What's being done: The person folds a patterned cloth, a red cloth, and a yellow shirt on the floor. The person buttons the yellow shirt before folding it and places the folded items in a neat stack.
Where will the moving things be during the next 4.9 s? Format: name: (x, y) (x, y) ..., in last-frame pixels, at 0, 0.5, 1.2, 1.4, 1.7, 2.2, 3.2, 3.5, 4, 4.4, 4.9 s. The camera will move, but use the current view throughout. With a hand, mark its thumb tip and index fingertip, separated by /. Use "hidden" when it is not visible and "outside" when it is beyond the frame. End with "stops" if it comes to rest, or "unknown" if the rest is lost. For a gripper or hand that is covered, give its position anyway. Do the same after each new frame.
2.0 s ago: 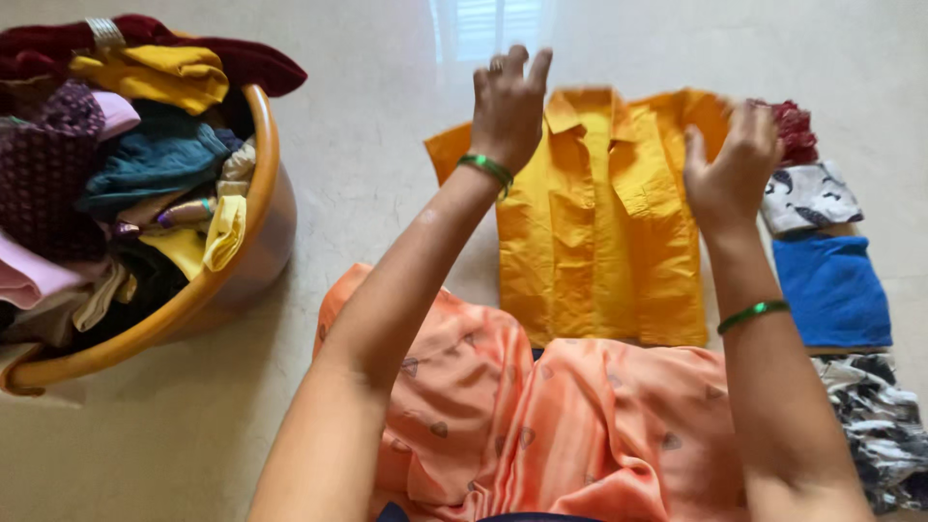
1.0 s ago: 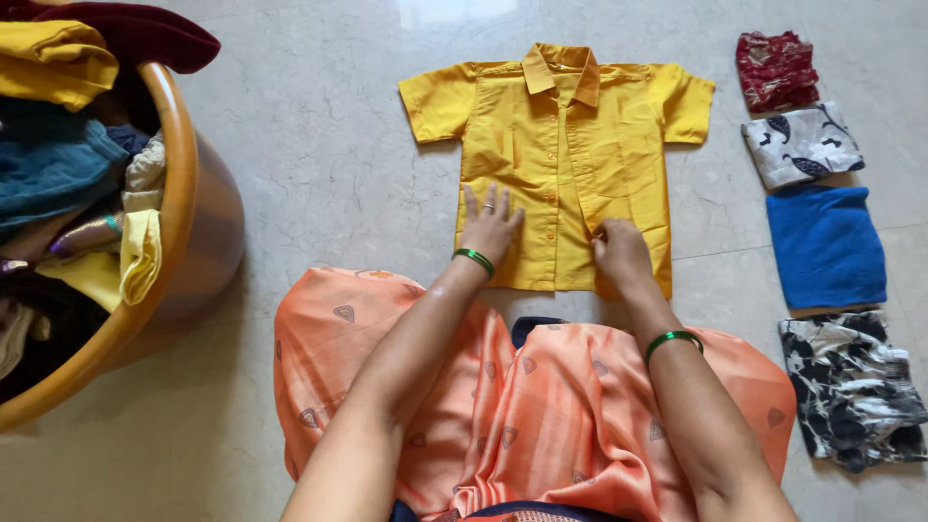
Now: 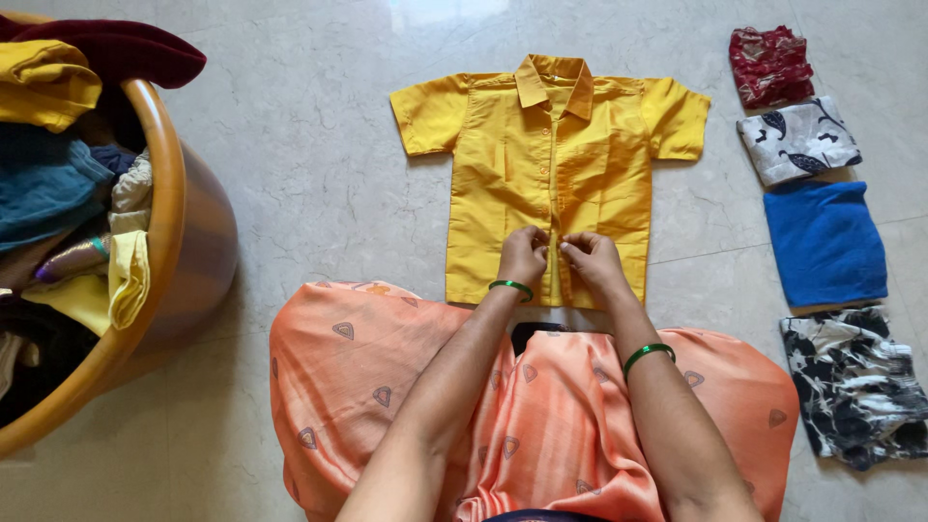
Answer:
yellow short-sleeved button shirt: (551, 183) (547, 187) (549, 189) (550, 190) (548, 191) (547, 188) (548, 189) (549, 203) (546, 211) (499, 211) (500, 214)
left hand: (543, 248)/(544, 240) (542, 248)/(547, 242) (542, 248)/(537, 247) (548, 249)/(538, 247) (540, 246)/(535, 247) (532, 245)/(525, 239) (517, 250)/(514, 214) (503, 261)/(499, 248) (526, 249)/(535, 232) (486, 246)/(490, 225) (495, 260)/(493, 242)
right hand: (564, 244)/(562, 243) (554, 248)/(552, 249) (550, 255)/(547, 254) (547, 253)/(547, 254) (542, 258)/(546, 257) (540, 257)/(542, 256) (564, 235)/(578, 221) (588, 265)/(589, 249) (545, 248)/(561, 238) (500, 255)/(516, 232) (521, 241)/(519, 240)

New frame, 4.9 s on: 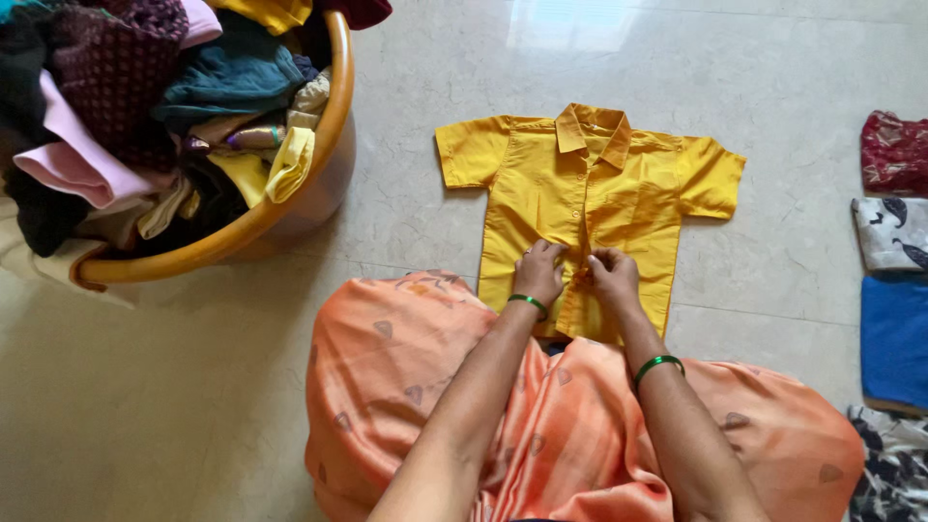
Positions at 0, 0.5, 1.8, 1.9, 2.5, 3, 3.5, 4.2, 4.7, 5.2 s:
yellow short-sleeved button shirt: (583, 222) (574, 225) (575, 228) (577, 228) (577, 227) (577, 228) (580, 243) (582, 249) stops
left hand: (563, 265)/(566, 248) (577, 263)/(574, 250) (566, 257)/(566, 252) (568, 254)/(569, 252) (569, 251)/(564, 246) (578, 287)/(571, 239) (577, 291)/(579, 280) (574, 251)/(574, 242) (572, 252)/(572, 246) (587, 251)/(578, 251)
right hand: (591, 256)/(589, 254) (586, 266)/(584, 263) (579, 264)/(573, 261) (577, 263)/(574, 262) (573, 258)/(571, 262) (602, 258)/(614, 258) (601, 258)/(611, 253) (590, 259)/(601, 251) stops

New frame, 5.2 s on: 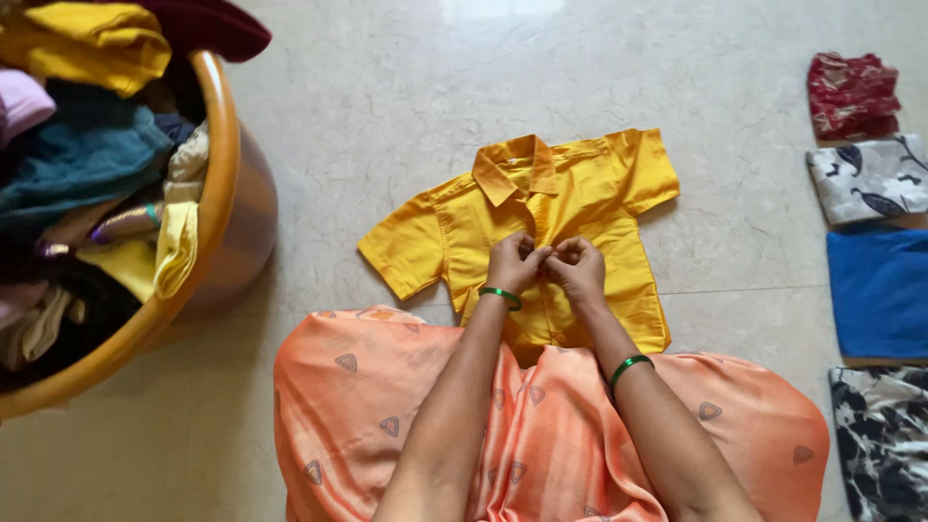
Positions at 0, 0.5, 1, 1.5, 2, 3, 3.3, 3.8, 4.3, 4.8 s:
yellow short-sleeved button shirt: (542, 244) (536, 246) (536, 245) (534, 246) (535, 246) (550, 265) stops
right hand: (546, 254)/(557, 248) (535, 257)/(548, 251) (535, 256)/(550, 248) (535, 258)/(547, 250) (539, 258)/(539, 255) (557, 250)/(558, 251) (547, 250)/(551, 248) (541, 253)/(540, 252) stops

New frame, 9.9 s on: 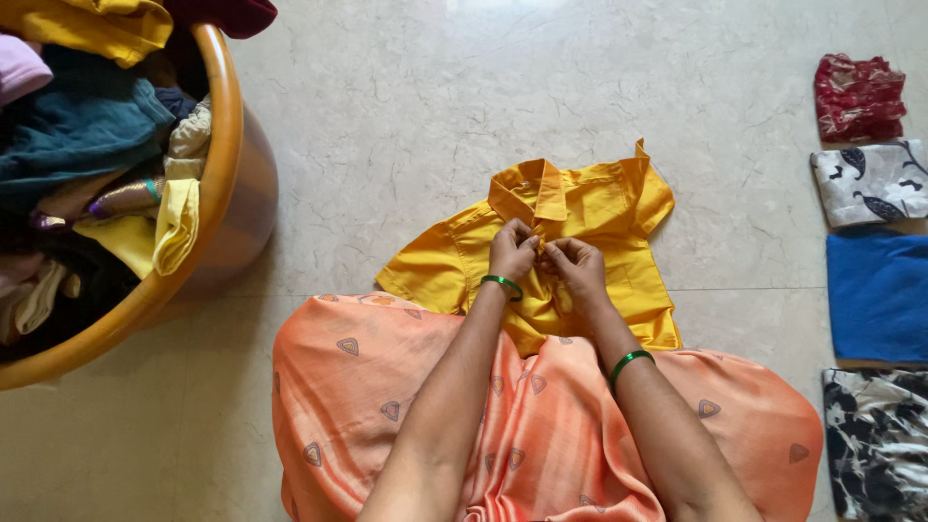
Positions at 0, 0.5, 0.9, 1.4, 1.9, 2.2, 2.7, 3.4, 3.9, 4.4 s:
yellow short-sleeved button shirt: (552, 260) (554, 261) (559, 267) (551, 272) (560, 289) stops
left hand: (537, 237)/(530, 238) (541, 244)/(537, 233) (549, 257)/(560, 244) (529, 229)/(532, 218) (543, 270)/(540, 276) (541, 269)/(538, 268) (541, 264)/(539, 267) (541, 264)/(538, 268) (541, 261)/(535, 266) (546, 270)/(542, 273)
right hand: (550, 246)/(545, 247) (553, 244)/(550, 249) (557, 231)/(565, 239) (570, 235)/(567, 246) (563, 286)/(562, 286) (557, 279)/(557, 280) stops

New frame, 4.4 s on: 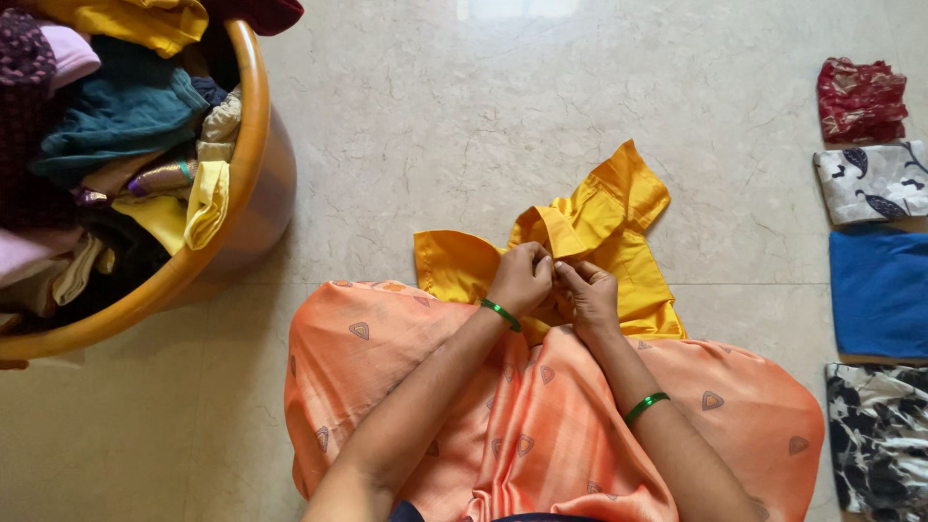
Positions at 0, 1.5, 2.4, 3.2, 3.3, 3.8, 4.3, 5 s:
yellow short-sleeved button shirt: (560, 278) (559, 280) (559, 280) (565, 279) (565, 273) (558, 254) (565, 247) (565, 247)
left hand: (550, 257)/(546, 260) (544, 259)/(538, 256) (551, 263)/(549, 257) (540, 252)/(544, 241) (522, 257)/(543, 230) (498, 207)/(482, 167) (518, 270)/(514, 222) (522, 217)/(485, 175)
right hand: (558, 262)/(558, 266) (559, 269)/(554, 266) (560, 262)/(558, 260) (595, 243)/(597, 232) (633, 228)/(622, 195) (628, 172)/(631, 150) (606, 224)/(652, 190) (598, 168)/(616, 134)

